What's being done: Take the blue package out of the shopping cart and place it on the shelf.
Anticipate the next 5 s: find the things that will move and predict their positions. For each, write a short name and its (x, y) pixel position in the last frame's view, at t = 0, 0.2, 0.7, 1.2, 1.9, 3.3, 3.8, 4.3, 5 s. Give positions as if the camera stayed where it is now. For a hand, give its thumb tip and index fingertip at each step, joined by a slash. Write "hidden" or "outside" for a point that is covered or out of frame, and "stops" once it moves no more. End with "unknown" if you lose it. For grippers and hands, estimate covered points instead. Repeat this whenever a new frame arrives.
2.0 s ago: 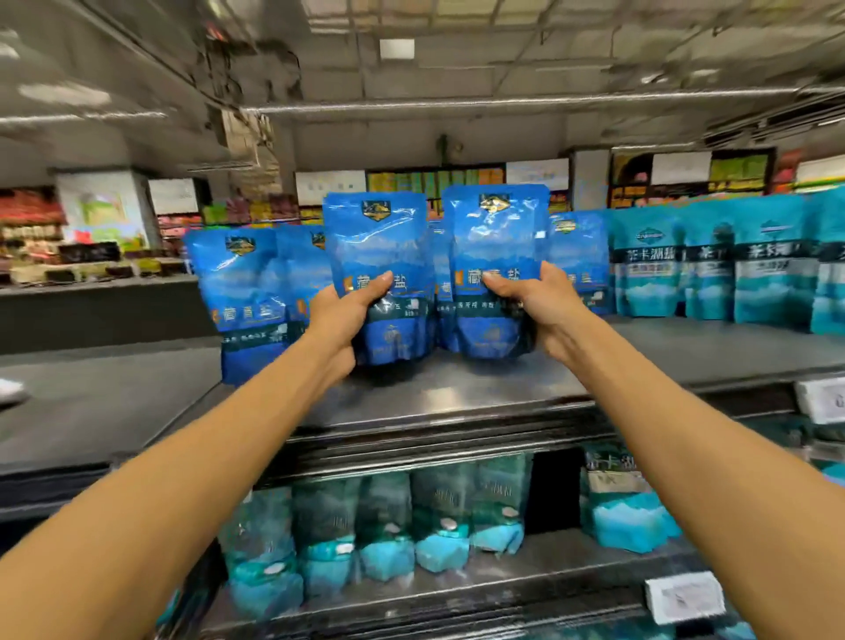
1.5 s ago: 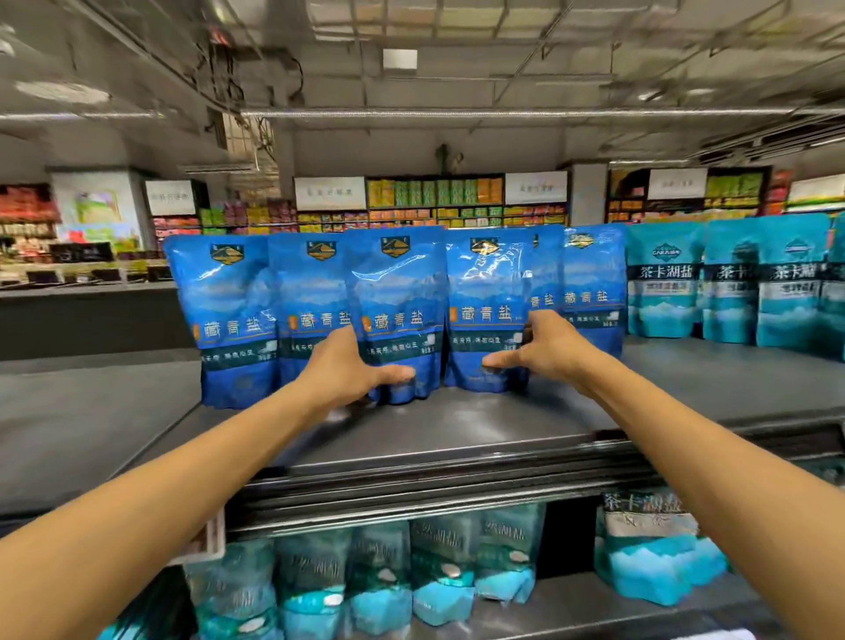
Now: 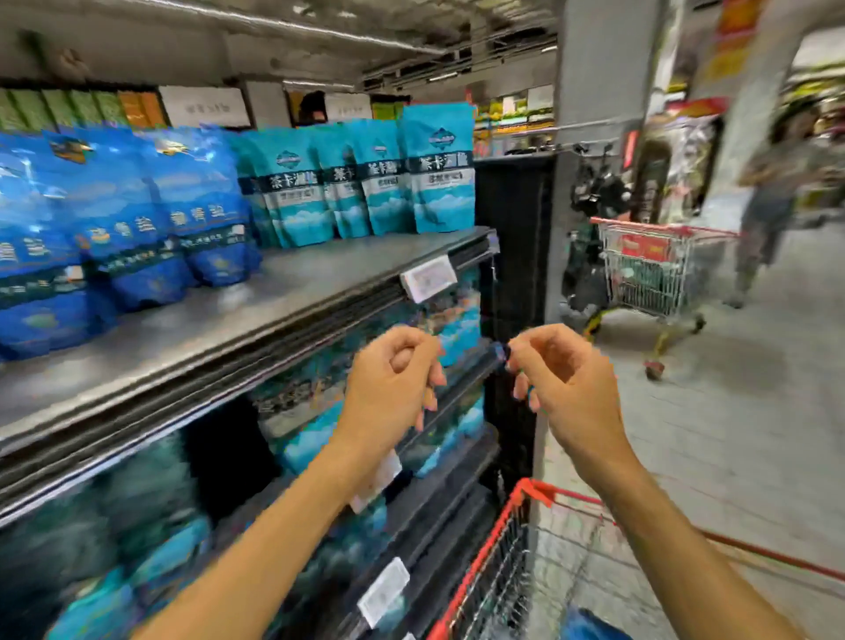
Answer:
blue salt pouch: hidden hidden outside outside outside (496, 524) (182, 446) outside (111, 227)
blue salt pouch: hidden hidden outside outside outside (652, 574) (400, 429) (183, 194) (232, 207)
left hand: (433, 344)/(436, 363) (569, 447)/(572, 459) outside outside outside (515, 554)/(499, 519) (233, 479)/(225, 430) (51, 244)/(28, 221) (165, 303)/(96, 318)
right hand: (512, 345)/(513, 357) (667, 458)/(672, 468) outside outside outside (636, 579)/(638, 556) (387, 443)/(391, 400) (172, 210)/(176, 198) (232, 258)/(239, 240)

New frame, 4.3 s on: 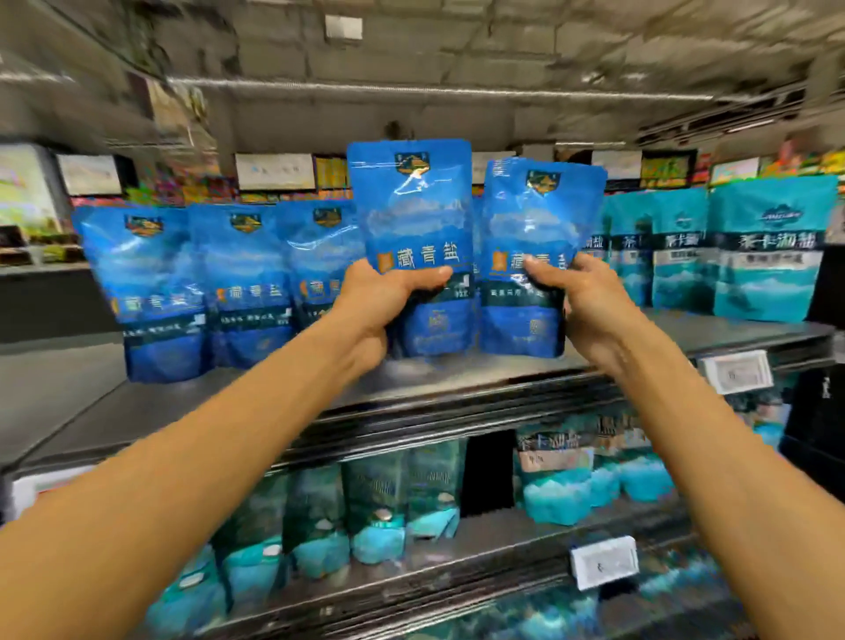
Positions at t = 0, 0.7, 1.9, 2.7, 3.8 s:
blue salt pouch: (415, 247) (461, 270) stops
left hand: (453, 281)/(443, 265) (474, 329)/(430, 328) (628, 305)/(621, 324) outside outside
right hand: (518, 267)/(520, 258) (526, 304)/(533, 290) (693, 335)/(690, 339) outside outside

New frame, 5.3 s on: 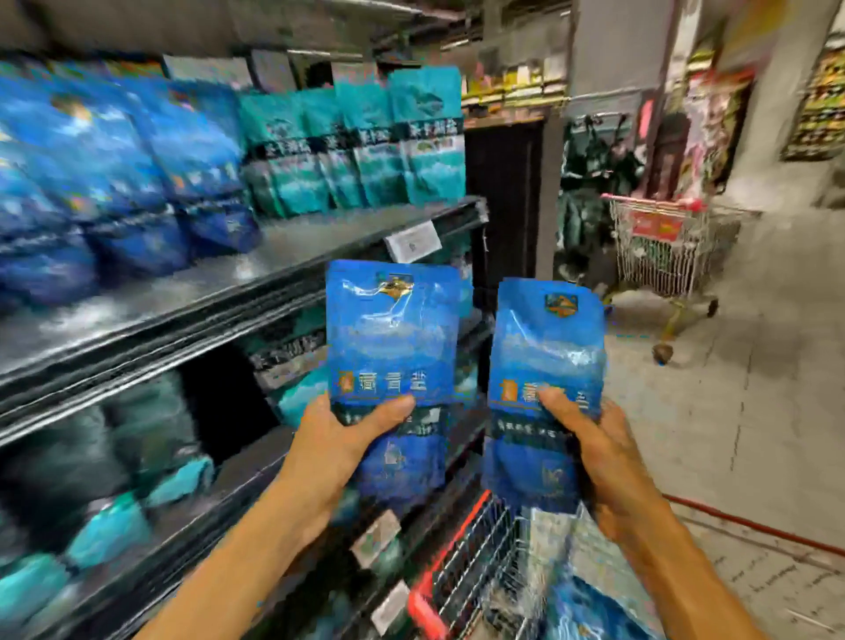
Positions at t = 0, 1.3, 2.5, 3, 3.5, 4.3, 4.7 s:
blue salt pouch: (392, 377) outside outside stops
blue salt pouch: (545, 392) outside outside stops
left hand: (421, 413)/(403, 383) outside outside outside (451, 404)/(450, 401) outside outside
right hand: (539, 402)/(525, 388) outside outside (42, 265)/(44, 276) (587, 406)/(583, 409) outside outside

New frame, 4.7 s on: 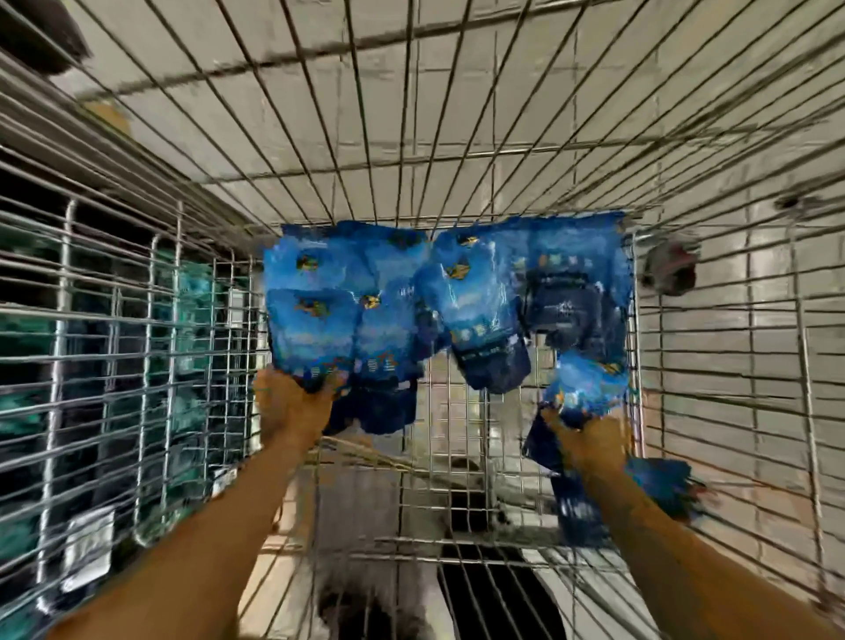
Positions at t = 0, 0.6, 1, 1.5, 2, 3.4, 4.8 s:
blue salt pouch: (314, 350) (318, 393) (275, 443) hidden hidden hidden hidden
blue salt pouch: (578, 406) (576, 421) (608, 473) hidden hidden hidden hidden
left hand: (340, 376)/(306, 377) (361, 403)/(337, 386) (337, 460)/(296, 419) unknown
right hand: (545, 413)/(566, 428) (544, 444)/(567, 424) (589, 487)/(590, 454) unknown

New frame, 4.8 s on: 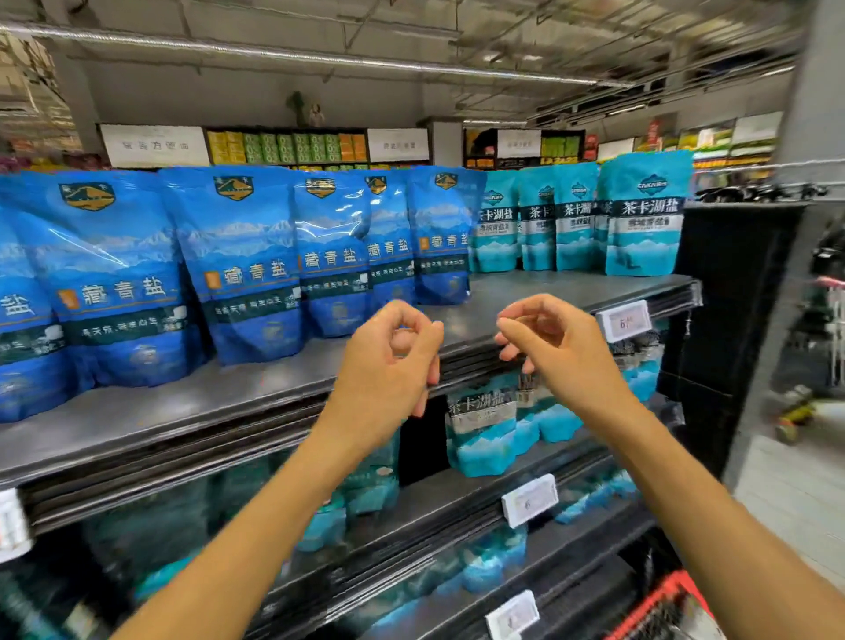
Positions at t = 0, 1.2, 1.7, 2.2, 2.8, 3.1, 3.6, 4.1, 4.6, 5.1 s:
blue salt pouch: hidden outside outside outside outside outside (654, 498) (455, 294) (397, 253) (396, 250)
blue salt pouch: hidden outside outside outside outside outside outside (590, 316) (485, 243) (471, 243)
left hand: (435, 323)/(426, 344) outside outside outside outside outside (683, 532)/(667, 513) (480, 319)/(466, 303) (422, 266)/(405, 262) (422, 302)/(370, 298)
right hand: (502, 326)/(502, 326) outside unknown

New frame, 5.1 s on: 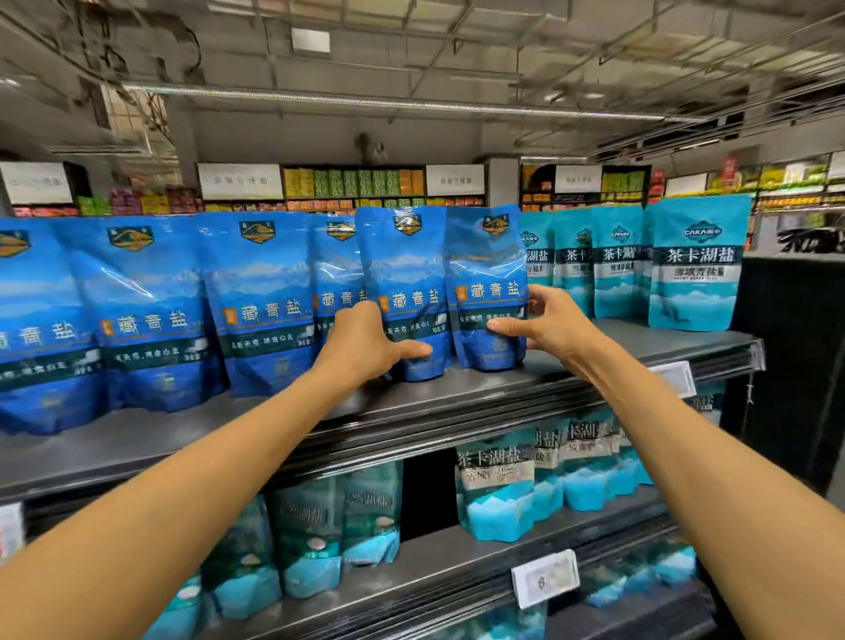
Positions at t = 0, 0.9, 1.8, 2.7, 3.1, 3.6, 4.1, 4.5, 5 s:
blue salt pouch: outside outside outside outside outside outside outside outside (378, 540)
blue salt pouch: outside outside outside outside outside outside outside outside (603, 601)
left hand: (431, 346)/(377, 339) (414, 290)/(388, 319) outside outside outside outside outside outside (376, 578)/(385, 532)
right hand: (488, 324)/(492, 303) (507, 308)/(538, 297) outside outside outside outside outside outside outside/(583, 596)

